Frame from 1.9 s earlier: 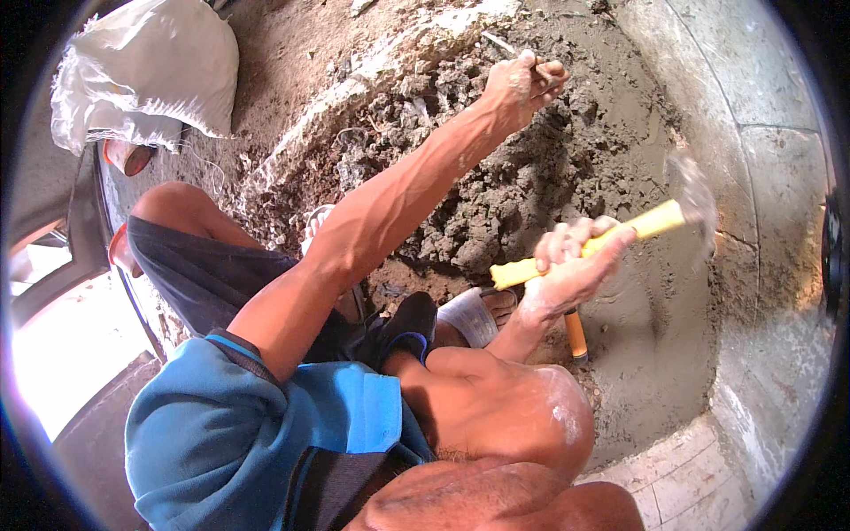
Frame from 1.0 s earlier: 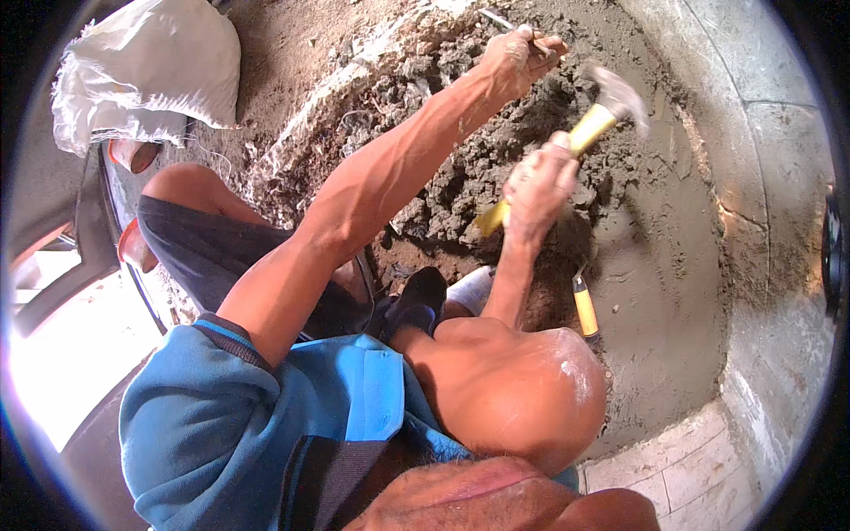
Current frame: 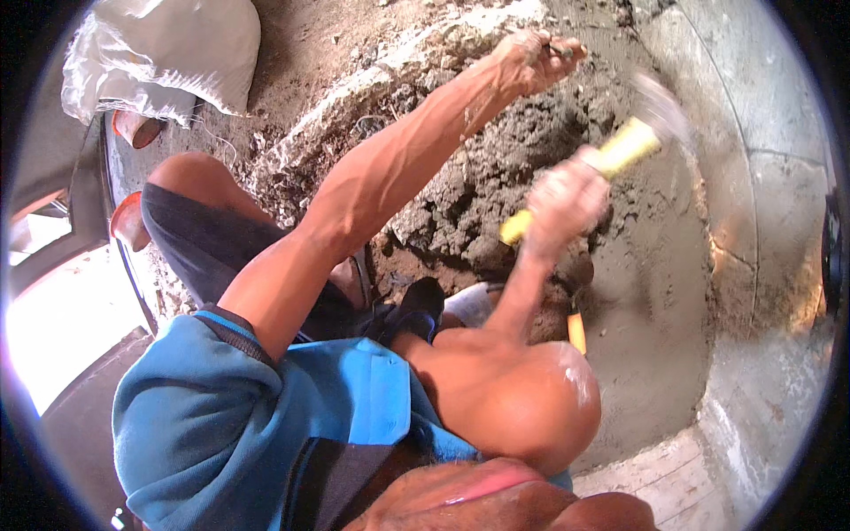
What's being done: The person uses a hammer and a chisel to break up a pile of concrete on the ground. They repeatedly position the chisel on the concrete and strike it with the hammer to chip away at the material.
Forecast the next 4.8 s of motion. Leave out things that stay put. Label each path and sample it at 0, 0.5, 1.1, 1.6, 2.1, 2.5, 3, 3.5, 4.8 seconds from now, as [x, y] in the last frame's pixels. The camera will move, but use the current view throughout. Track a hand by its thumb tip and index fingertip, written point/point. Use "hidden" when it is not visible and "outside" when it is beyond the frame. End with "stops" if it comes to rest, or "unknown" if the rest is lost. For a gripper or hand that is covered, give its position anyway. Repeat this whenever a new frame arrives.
yellow-handled claw hammer: [611, 159] [657, 193] [704, 329] [704, 342] [698, 314] [705, 291] [696, 299] [610, 198] [533, 165]
thin metal chisel: [545, 46] [539, 46] [566, 53] [541, 49] [539, 48] [533, 44] [524, 40] [524, 72] [496, 60]
left hand: [546, 32]/[560, 42] [549, 34]/[564, 43] [574, 45]/[587, 50] [548, 42]/[563, 55] [542, 38]/[557, 49] [540, 39]/[557, 52] [532, 35]/[552, 49] [529, 83]/[538, 95] [510, 43]/[515, 49]
right hand: [588, 160]/[573, 160] [654, 180]/[629, 182] [688, 251]/[683, 251] [724, 346]/[693, 307] [719, 309]/[682, 263] [713, 269]/[672, 240] [707, 278]/[668, 250] [602, 193]/[572, 202] [528, 188]/[548, 194]

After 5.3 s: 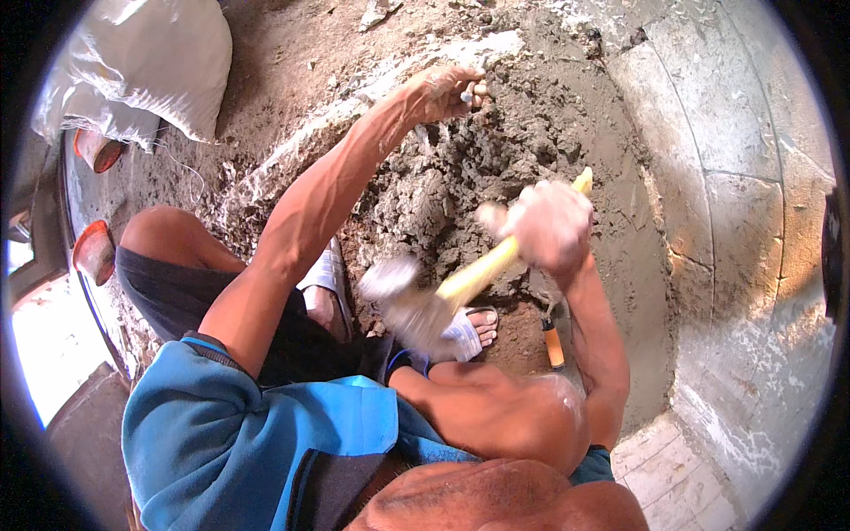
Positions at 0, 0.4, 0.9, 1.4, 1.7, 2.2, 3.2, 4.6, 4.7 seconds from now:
yellow-handled claw hammer: [478, 273] [470, 249] [440, 273] [453, 247] [444, 213] [424, 249] [484, 197] [566, 213] [566, 215]
thin metal chisel: [470, 88] [463, 88] [455, 76] [467, 82] [463, 85] [455, 85] [412, 56] [493, 97] [497, 93]
left hand: [482, 73]/[485, 82] [483, 74]/[485, 80] [480, 68]/[480, 73] [482, 65]/[486, 76] [476, 69]/[477, 76] [466, 67]/[469, 75] [430, 58]/[440, 67] [504, 100]/[510, 113] [507, 96]/[513, 108]
right hand: [488, 204]/[528, 222] [494, 199]/[525, 214] [469, 201]/[502, 216] [490, 173]/[508, 183] [481, 184]/[500, 196] [467, 187]/[486, 193] [498, 209]/[507, 207] [559, 223]/[536, 237] [561, 223]/[536, 236]

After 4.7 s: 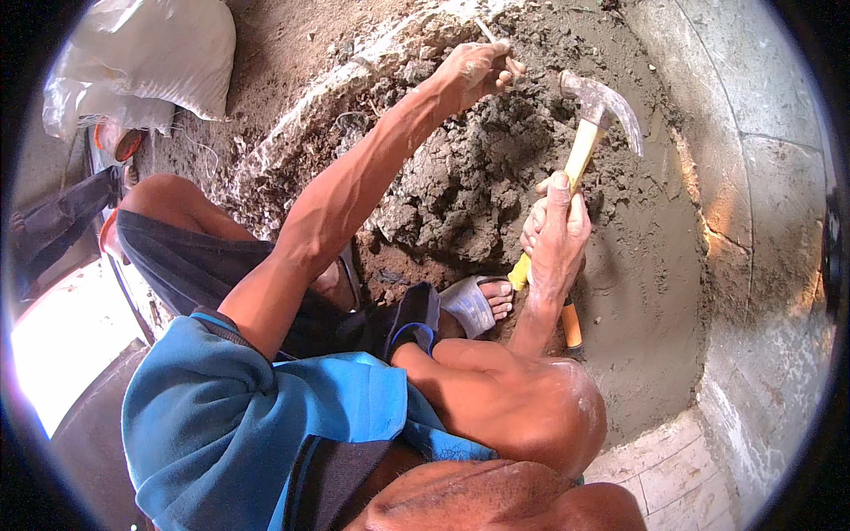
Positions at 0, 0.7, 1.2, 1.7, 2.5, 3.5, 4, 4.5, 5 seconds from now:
yellow-handled claw hammer: [574, 169] [605, 185] [558, 154] [595, 162] [570, 119] [550, 182] [536, 182] [524, 171] [707, 247]
thin metal chisel: [495, 44] [499, 37] [487, 38] [503, 27] [510, 28] [467, 87] [441, 59] [452, 53] [488, 18]
left hand: [506, 46]/[515, 58] [499, 29]/[505, 36] [491, 38]/[500, 46] [505, 14]/[512, 21] [519, 19]/[532, 27] [488, 88]/[499, 97] [465, 55]/[476, 62] [455, 44]/[470, 52] [479, 12]/[499, 11]
right hand: [566, 177]/[542, 193] [559, 183]/[531, 188] [515, 170]/[509, 176] [587, 174]/[553, 179] [564, 121]/[546, 142] [560, 188]/[532, 204] [537, 185]/[510, 205] [525, 175]/[499, 199] [712, 228]/[649, 197]

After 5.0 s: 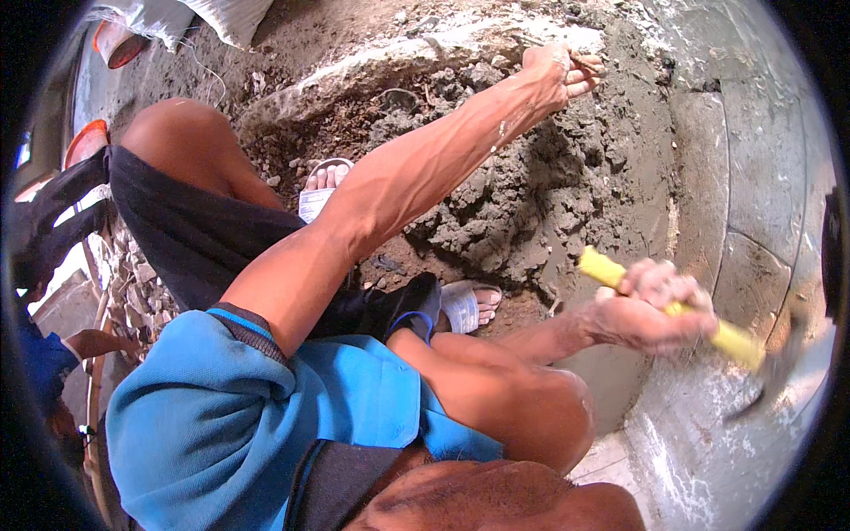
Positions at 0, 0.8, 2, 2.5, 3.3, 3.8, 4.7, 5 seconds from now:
yellow-handled claw hammer: [704, 325] [618, 158] [660, 269] [650, 241] [703, 302] [729, 311] [645, 256] [732, 335]
thin metal chisel: [574, 58] [558, 42] [580, 62] [536, 76] [538, 53] [534, 51] [529, 69] [565, 42]
left hand: [568, 49]/[586, 57] [560, 40]/[576, 48] [573, 50]/[590, 59] [553, 76]/[557, 90] [532, 41]/[558, 56] [531, 42]/[537, 43] [543, 71]/[554, 81] [550, 39]/[565, 44]
right hand: [711, 315]/[677, 280] [625, 172]/[606, 170] [667, 232]/[641, 220] [658, 237]/[624, 240] [701, 296]/[653, 268] [714, 280]/[682, 248] [654, 254]/[613, 258] [739, 332]/[706, 284]

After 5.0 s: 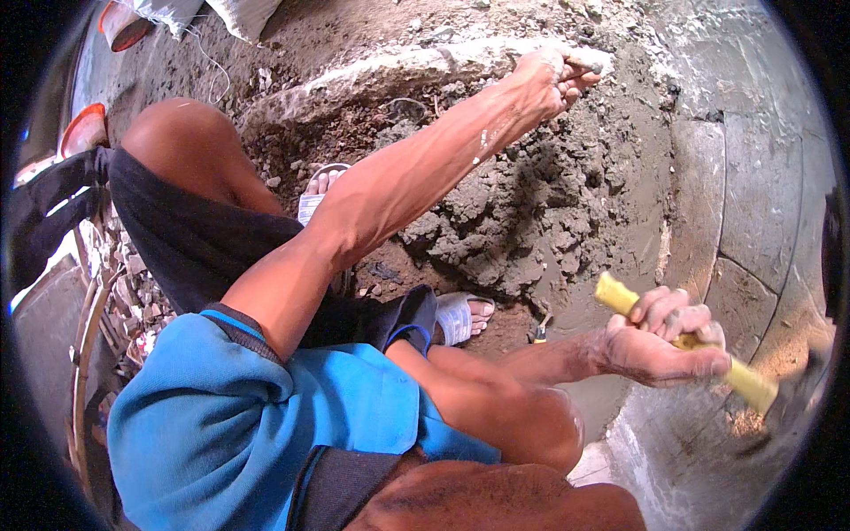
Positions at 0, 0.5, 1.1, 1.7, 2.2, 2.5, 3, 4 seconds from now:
yellow-handled claw hammer: [717, 361] [710, 354] [561, 172] [651, 239] [656, 248] [537, 154] [630, 292] [602, 291]
thin metal chisel: [574, 61] [565, 70] [553, 71] [556, 79] [549, 70] [520, 64] [528, 85] [605, 208]
left hand: [559, 57]/[574, 64] [561, 62]/[575, 69] [557, 63]/[561, 69] [546, 61]/[561, 71] [539, 57]/[557, 67] [529, 55]/[544, 61] [560, 100]/[563, 109] [591, 212]/[585, 226]
right hand: [723, 359]/[696, 312] [706, 341]/[688, 296] [557, 186]/[543, 198] [650, 248]/[620, 236] [645, 248]/[608, 234] [547, 190]/[535, 198] [642, 306]/[605, 303] [599, 297]/[570, 300]

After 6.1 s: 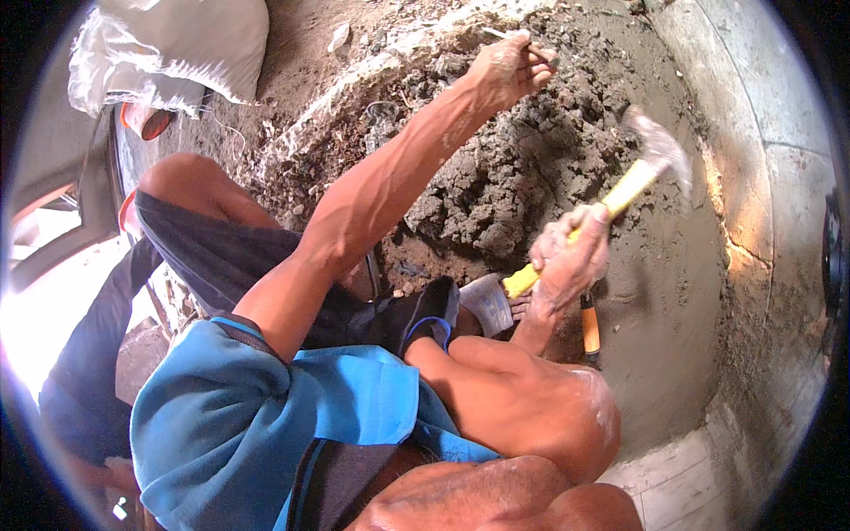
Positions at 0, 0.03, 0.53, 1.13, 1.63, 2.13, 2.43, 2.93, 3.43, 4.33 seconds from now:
yellow-handled claw hammer: [615, 200] [627, 213] [637, 167] [730, 289] [715, 313] [712, 324] [643, 169] [664, 172] [677, 192] [577, 147]
thin metal chisel: [518, 42] [526, 43] [546, 37] [514, 34] [509, 37] [514, 38] [520, 35] [522, 36] [517, 39] [512, 41]
left hand: [531, 36]/[543, 53] [532, 31]/[544, 50] [541, 30]/[554, 35] [521, 28]/[530, 34] [517, 32]/[526, 37] [512, 29]/[527, 37] [522, 18]/[533, 25] [520, 23]/[534, 30] [513, 23]/[531, 31] [504, 20]/[531, 30]
right hand: [619, 215]/[582, 233] [629, 218]/[590, 233] [622, 170]/[607, 165] [750, 295]/[700, 251] [736, 330]/[700, 281] [729, 314]/[697, 265] [635, 169]/[608, 179] [657, 170]/[627, 171] [662, 186]/[641, 182] [562, 147]/[544, 162]

